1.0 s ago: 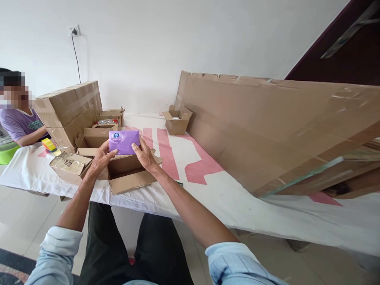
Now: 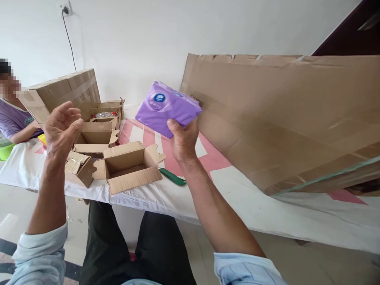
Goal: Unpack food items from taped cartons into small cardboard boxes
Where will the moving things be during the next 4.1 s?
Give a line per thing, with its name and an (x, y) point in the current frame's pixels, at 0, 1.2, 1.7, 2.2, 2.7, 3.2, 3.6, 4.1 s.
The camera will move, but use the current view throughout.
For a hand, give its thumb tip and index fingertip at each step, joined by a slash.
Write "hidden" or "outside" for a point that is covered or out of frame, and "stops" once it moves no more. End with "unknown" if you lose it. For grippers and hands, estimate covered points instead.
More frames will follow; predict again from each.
purple soft packet: (166, 109) (161, 144) (159, 145) (160, 145) (160, 145) (159, 144) (156, 144) (147, 137)
small open cardboard box: (96, 139) (101, 134) (103, 132) (107, 124) (110, 120) (113, 118) stops
left hand: (87, 124)/(76, 107) (96, 148)/(94, 146) (97, 141)/(95, 139) (103, 132)/(101, 130) (106, 127)/(105, 124) (110, 127)/(107, 120) (138, 137)/(141, 129) (137, 140)/(141, 136)
right hand: (166, 122)/(174, 106) (161, 150)/(166, 150) (158, 151)/(164, 149) (157, 152)/(164, 150) (158, 152)/(163, 150) (159, 153)/(164, 149) (155, 152)/(161, 148) (153, 154)/(159, 146)

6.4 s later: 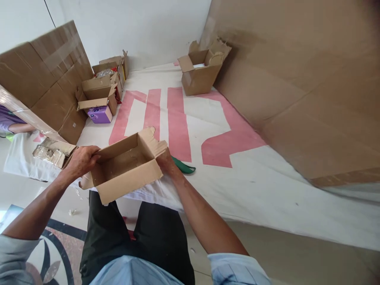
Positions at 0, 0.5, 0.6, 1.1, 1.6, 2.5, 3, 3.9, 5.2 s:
small open cardboard box: (123, 165) (133, 167) (130, 163) (94, 121) (93, 120) (92, 124) stops
small taped carton: (55, 154) (55, 154) (55, 154) (55, 154) (55, 154) (55, 154) (55, 154) (55, 154) (96, 174)
left hand: (98, 156)/(100, 159) (108, 149)/(113, 149) (106, 143)/(111, 142) (80, 113)/(81, 106) (90, 131)/(92, 128) (108, 168)/(112, 164) (107, 168)/(110, 168) (39, 146)/(36, 146) (77, 170)/(82, 164)

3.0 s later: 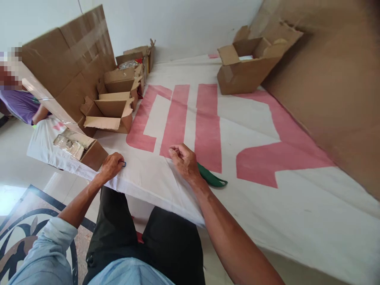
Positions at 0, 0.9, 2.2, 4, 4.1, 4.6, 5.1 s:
small taped carton: (80, 148) (80, 148) (121, 168) (122, 172) (123, 172) (120, 175) (118, 177)
green utility knife: (211, 177) (211, 177) (211, 177) (211, 177) (211, 177) (196, 167) (184, 153)
left hand: (121, 164)/(123, 164) (57, 134)/(54, 134) (92, 162)/(97, 157) (104, 177)/(106, 164) (104, 177)/(107, 164) (104, 179)/(107, 165) (105, 184)/(108, 168)
right hand: (169, 150)/(168, 150) (163, 155)/(165, 155) (155, 154)/(152, 152) (159, 162)/(155, 157) (164, 163)/(163, 158) (194, 174)/(197, 171) (184, 157)/(185, 162)

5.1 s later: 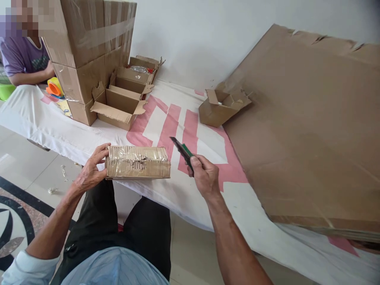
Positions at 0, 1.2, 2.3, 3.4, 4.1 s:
green utility knife: (185, 154) (127, 157) (159, 152) (188, 163) (197, 183)
left hand: (113, 169)/(118, 155) (113, 171)/(120, 153) (113, 168)/(121, 157) (123, 173)/(119, 137) (120, 177)/(118, 137)
right hand: (189, 157)/(183, 162) (130, 155)/(133, 158) (159, 153)/(156, 154) (186, 164)/(185, 164) (149, 157)/(155, 137)

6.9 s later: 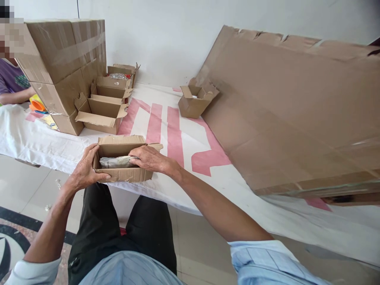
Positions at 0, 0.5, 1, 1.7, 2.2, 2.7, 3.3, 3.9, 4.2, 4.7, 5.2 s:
small taped carton: (122, 160) (124, 164) (132, 164) stops
white Super Meal pouch: (118, 162) (132, 144) (158, 129) (133, 189) (131, 172) (137, 165) (132, 134) (132, 130) (132, 128) (132, 125) (150, 102)
left hand: (111, 175)/(102, 145) (110, 172)/(99, 143) (102, 150)/(97, 132) (108, 172)/(102, 144) (116, 169)/(108, 142) (118, 162)/(109, 135) (116, 139)/(110, 112) (116, 137)/(112, 113) (117, 134)/(114, 112) (117, 132)/(115, 112) (123, 115)/(114, 83)
right hand: (129, 161)/(134, 165) (145, 136)/(149, 143) (166, 128)/(159, 126) (140, 183)/(154, 155) unknown

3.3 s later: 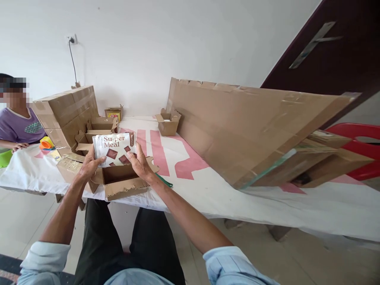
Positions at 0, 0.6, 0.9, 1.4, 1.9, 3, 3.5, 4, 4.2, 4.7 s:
small open cardboard box: (87, 142) (87, 142) (87, 142) (87, 142) (87, 142) (87, 142) (93, 140) (99, 138) (101, 136) (105, 130)
white Super Meal pouch: (114, 149) (116, 149) (116, 148) (116, 146) (119, 132) (153, 135) (158, 146) (158, 149) stops
left hand: (108, 157)/(104, 140) (109, 157)/(106, 141) (110, 155)/(107, 140) (110, 154)/(108, 140) (111, 141)/(105, 123) (96, 162)/(96, 162) unknown
right hand: (127, 151)/(127, 138) (126, 152)/(126, 141) (125, 148)/(126, 139) (124, 146)/(125, 139) (128, 136)/(128, 133) (158, 138)/(159, 135) (162, 149)/(162, 150) (162, 150)/(163, 152) stops

